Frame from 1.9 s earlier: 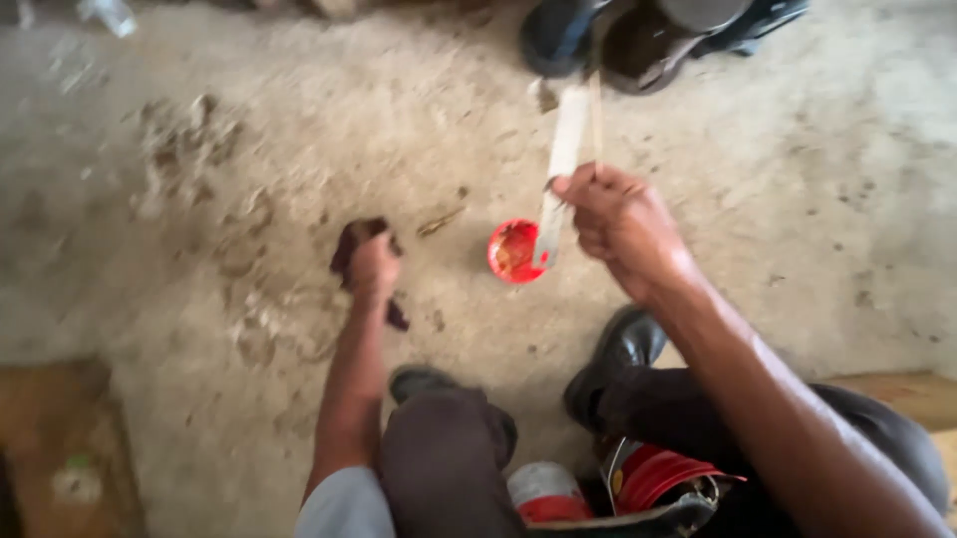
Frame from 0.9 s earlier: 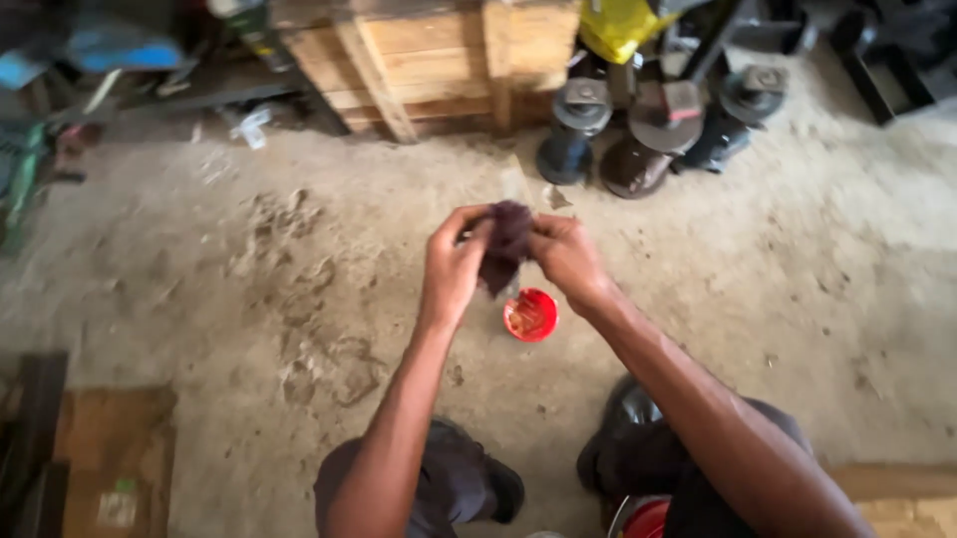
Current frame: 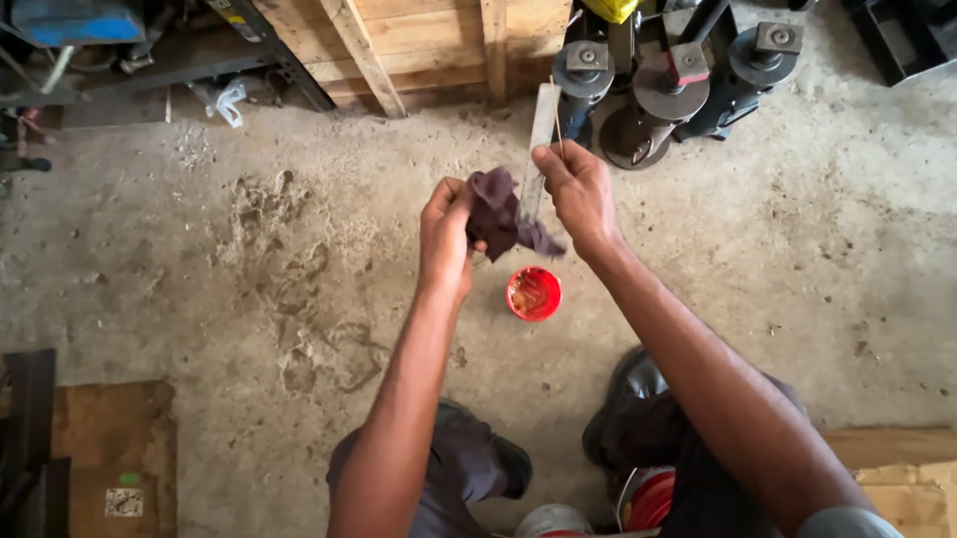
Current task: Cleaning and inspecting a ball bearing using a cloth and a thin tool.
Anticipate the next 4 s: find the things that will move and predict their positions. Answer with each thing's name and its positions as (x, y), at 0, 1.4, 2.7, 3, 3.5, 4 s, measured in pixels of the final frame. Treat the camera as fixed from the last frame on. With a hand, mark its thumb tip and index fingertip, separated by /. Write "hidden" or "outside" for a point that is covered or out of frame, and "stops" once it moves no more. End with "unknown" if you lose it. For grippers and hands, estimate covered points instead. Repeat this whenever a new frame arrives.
dark purple cloth: (498, 214) (539, 205) (462, 180) (465, 181) (491, 178) (513, 175)
flat hacksaw blade piece: (538, 152) (542, 121) hidden hidden (507, 247) (507, 247)
thin wooden stick: (559, 134) (586, 109) hidden (537, 243) (531, 233) (531, 233)
left hand: (475, 184)/(480, 196) (533, 198)/(538, 184) (438, 165)/(446, 159) (442, 166)/(449, 164) (454, 167)/(467, 154) (438, 153)/(451, 146)
right hand: (533, 156)/(535, 178) (552, 134)/(547, 151) (534, 236)/(532, 237) (534, 236)/(534, 234) (510, 143)/(488, 165) (631, 127)/(617, 121)

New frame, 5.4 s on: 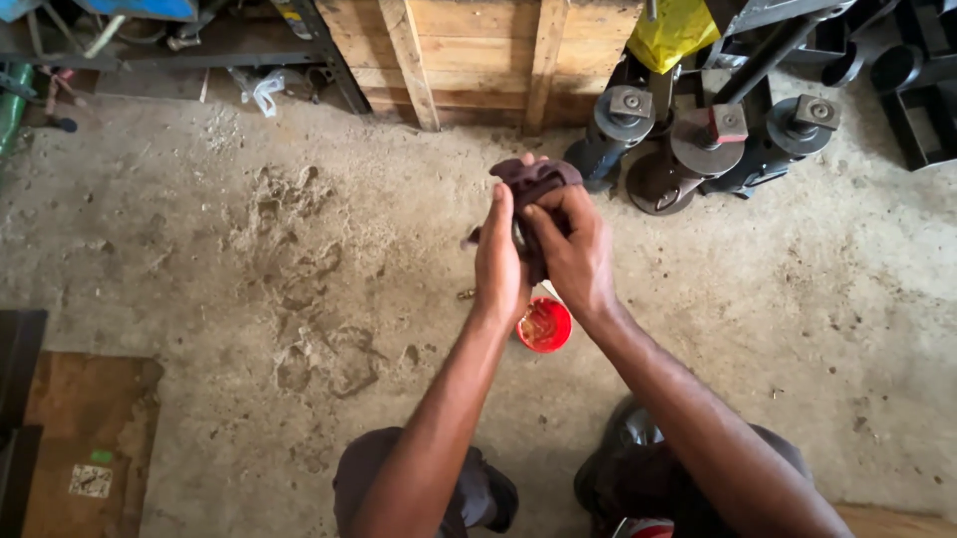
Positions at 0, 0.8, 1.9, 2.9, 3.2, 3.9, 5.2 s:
dark purple cloth: (532, 190) (551, 245) (541, 215) (571, 221) (536, 232) (478, 254) (478, 254)
thin wooden stick: (559, 274) (559, 274) (559, 274) (559, 274) (559, 274) (559, 274) (634, 192)
steel ball bearing: (519, 235) (529, 241) hidden (538, 234) (496, 226) (481, 253) (515, 238)
left hand: (489, 188)/(528, 161) (514, 194)/(518, 153) (500, 199)/(536, 190) (521, 197)/(559, 230) (479, 190)/(509, 236) (477, 222)/(490, 246) (481, 198)/(529, 224)
right hand: (527, 218)/(538, 217) (555, 225)/(547, 213) (542, 235)/(550, 221) (568, 220)/(570, 204) (588, 203)/(593, 203) (558, 291)/(561, 280) (677, 190)/(673, 182)

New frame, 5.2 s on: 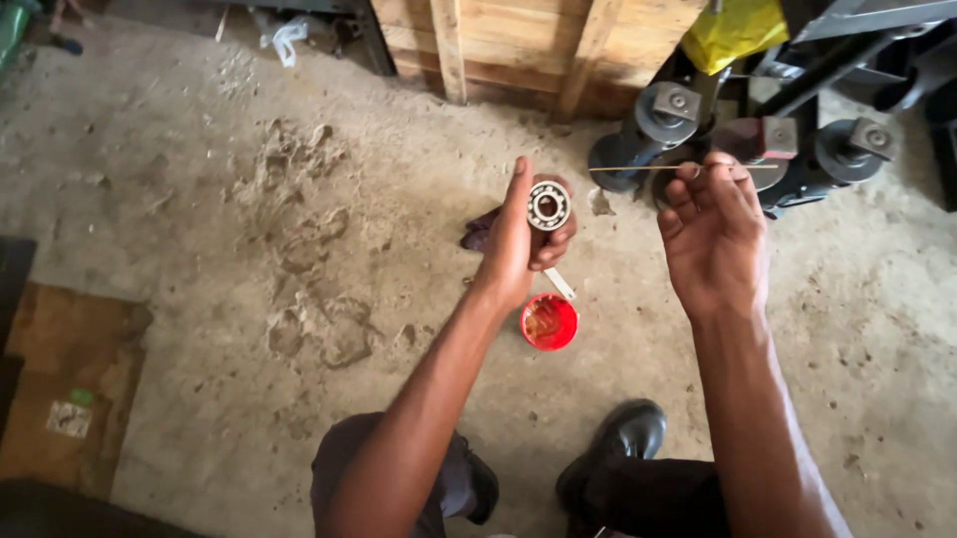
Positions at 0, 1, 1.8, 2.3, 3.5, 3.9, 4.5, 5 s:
thin wooden stick: (683, 167) (726, 175) (715, 181) (729, 177) (724, 174) (601, 231) (587, 232) (631, 206)
steel ball bearing: (547, 206) (588, 212) (592, 207) (592, 210) (591, 180) (558, 178) (549, 176) (549, 170)
left hand: (518, 160)/(563, 193) (569, 182)/(625, 168) (559, 170)/(621, 196) (568, 163)/(623, 213) (564, 140)/(620, 185) (530, 150)/(585, 172) (520, 147)/(575, 169) (518, 141)/(577, 162)
right hand: (725, 171)/(720, 162) (692, 182)/(694, 177) (698, 183)/(705, 178) (669, 184)/(676, 174) (683, 177)/(689, 173) (579, 247)/(582, 237) (569, 243)/(570, 233) (614, 215)/(616, 208)

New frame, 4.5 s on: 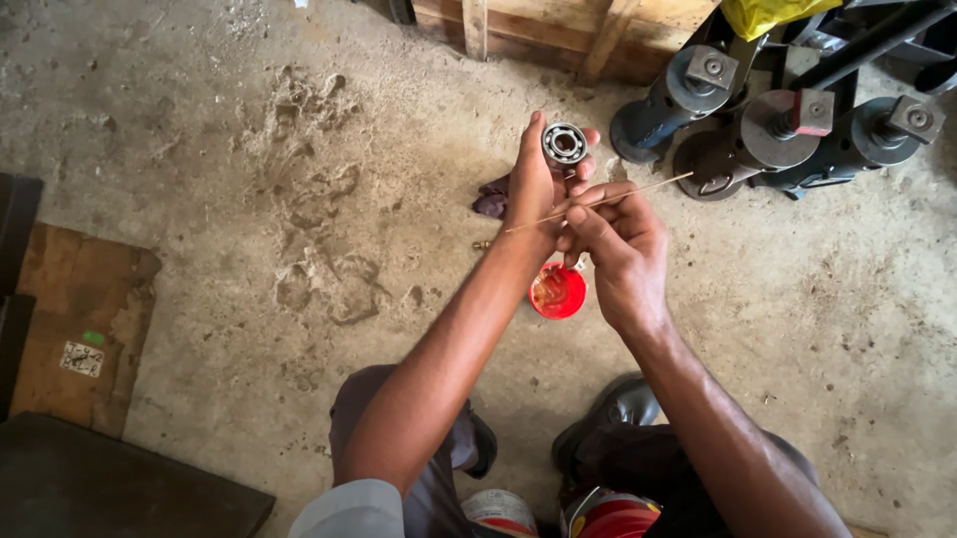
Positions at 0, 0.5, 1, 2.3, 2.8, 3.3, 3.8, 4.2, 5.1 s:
thin wooden stick: (598, 202) (646, 177) (749, 163) (742, 156) (739, 153) (735, 173) (721, 175) (716, 198) (706, 196)
steel ball bearing: (564, 143) (564, 137) (501, 107) (603, 154) (615, 178) (602, 165) (616, 179) (617, 182) (610, 160)
left hand: (536, 111)/(591, 138) (535, 104)/(593, 131) (472, 84)/(530, 99) (581, 103)/(636, 163) (600, 119)/(632, 191) (587, 111)/(630, 179) (601, 128)/(636, 190) (606, 132)/(620, 201) (590, 122)/(628, 155)
right hand: (579, 212)/(581, 203) (628, 186)/(630, 179) (697, 157)/(704, 157) (695, 150)/(703, 142) (687, 152)/(690, 146) (687, 162)/(691, 156) (656, 167)/(659, 159) (644, 175)/(647, 170) (645, 187)/(634, 191)

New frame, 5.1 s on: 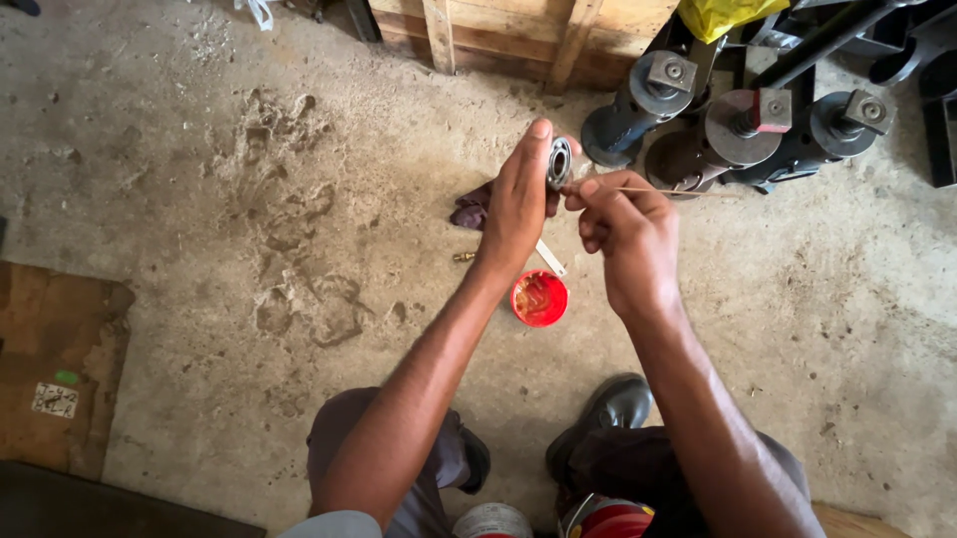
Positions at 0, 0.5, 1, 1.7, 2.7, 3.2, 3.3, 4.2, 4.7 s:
thin wooden stick: (652, 190) (675, 176) (702, 165) (698, 190) (690, 199) (696, 191) (696, 191) (692, 167) (678, 138)
steel ball bearing: (559, 163) (566, 166) (572, 170) (576, 179) (570, 183) (569, 181) (569, 180) (579, 189) (579, 188)
left hand: (535, 128)/(576, 157) (560, 136)/(578, 129) (540, 122)/(593, 160) (550, 120)/(599, 180) (544, 122)/(589, 188) (550, 125)/(594, 186) (550, 125)/(595, 184) (565, 131)/(594, 206) (566, 133)/(580, 203)
right hand: (594, 187)/(585, 192) (632, 178)/(622, 187) (653, 165)/(643, 171) (622, 171)/(626, 166) (611, 177)/(613, 172) (616, 173)/(617, 168) (616, 173)/(617, 168) (609, 173)/(608, 172) (606, 184)/(611, 193)

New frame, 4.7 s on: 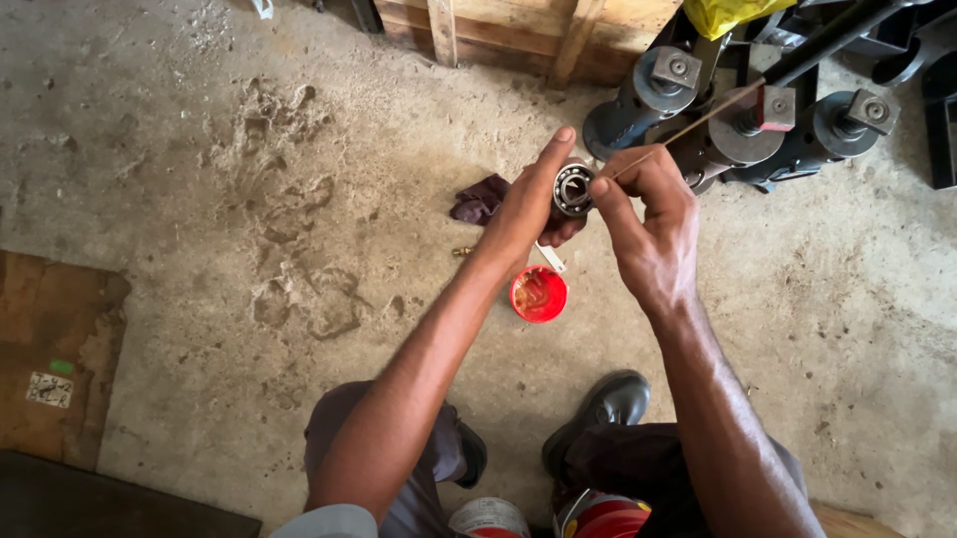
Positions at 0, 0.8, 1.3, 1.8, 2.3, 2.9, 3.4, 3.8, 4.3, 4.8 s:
thin wooden stick: (673, 139) (692, 162) (675, 142) (708, 136) (723, 152) (703, 137) (709, 138) (720, 145) (712, 154) (714, 141)
left hand: (561, 133)/(576, 203) (554, 133)/(588, 200) (559, 128)/(586, 198) (554, 128)/(593, 196) (554, 123)/(596, 191) (563, 125)/(600, 199) (563, 123)/(599, 199) (559, 125)/(596, 200) stops
right hand: (602, 184)/(607, 193) (613, 164)/(614, 162) (609, 180)/(605, 185) (621, 163)/(625, 168) (630, 163)/(630, 166) (637, 158)/(628, 166) (631, 162)/(626, 169) (631, 166)/(630, 169) stops

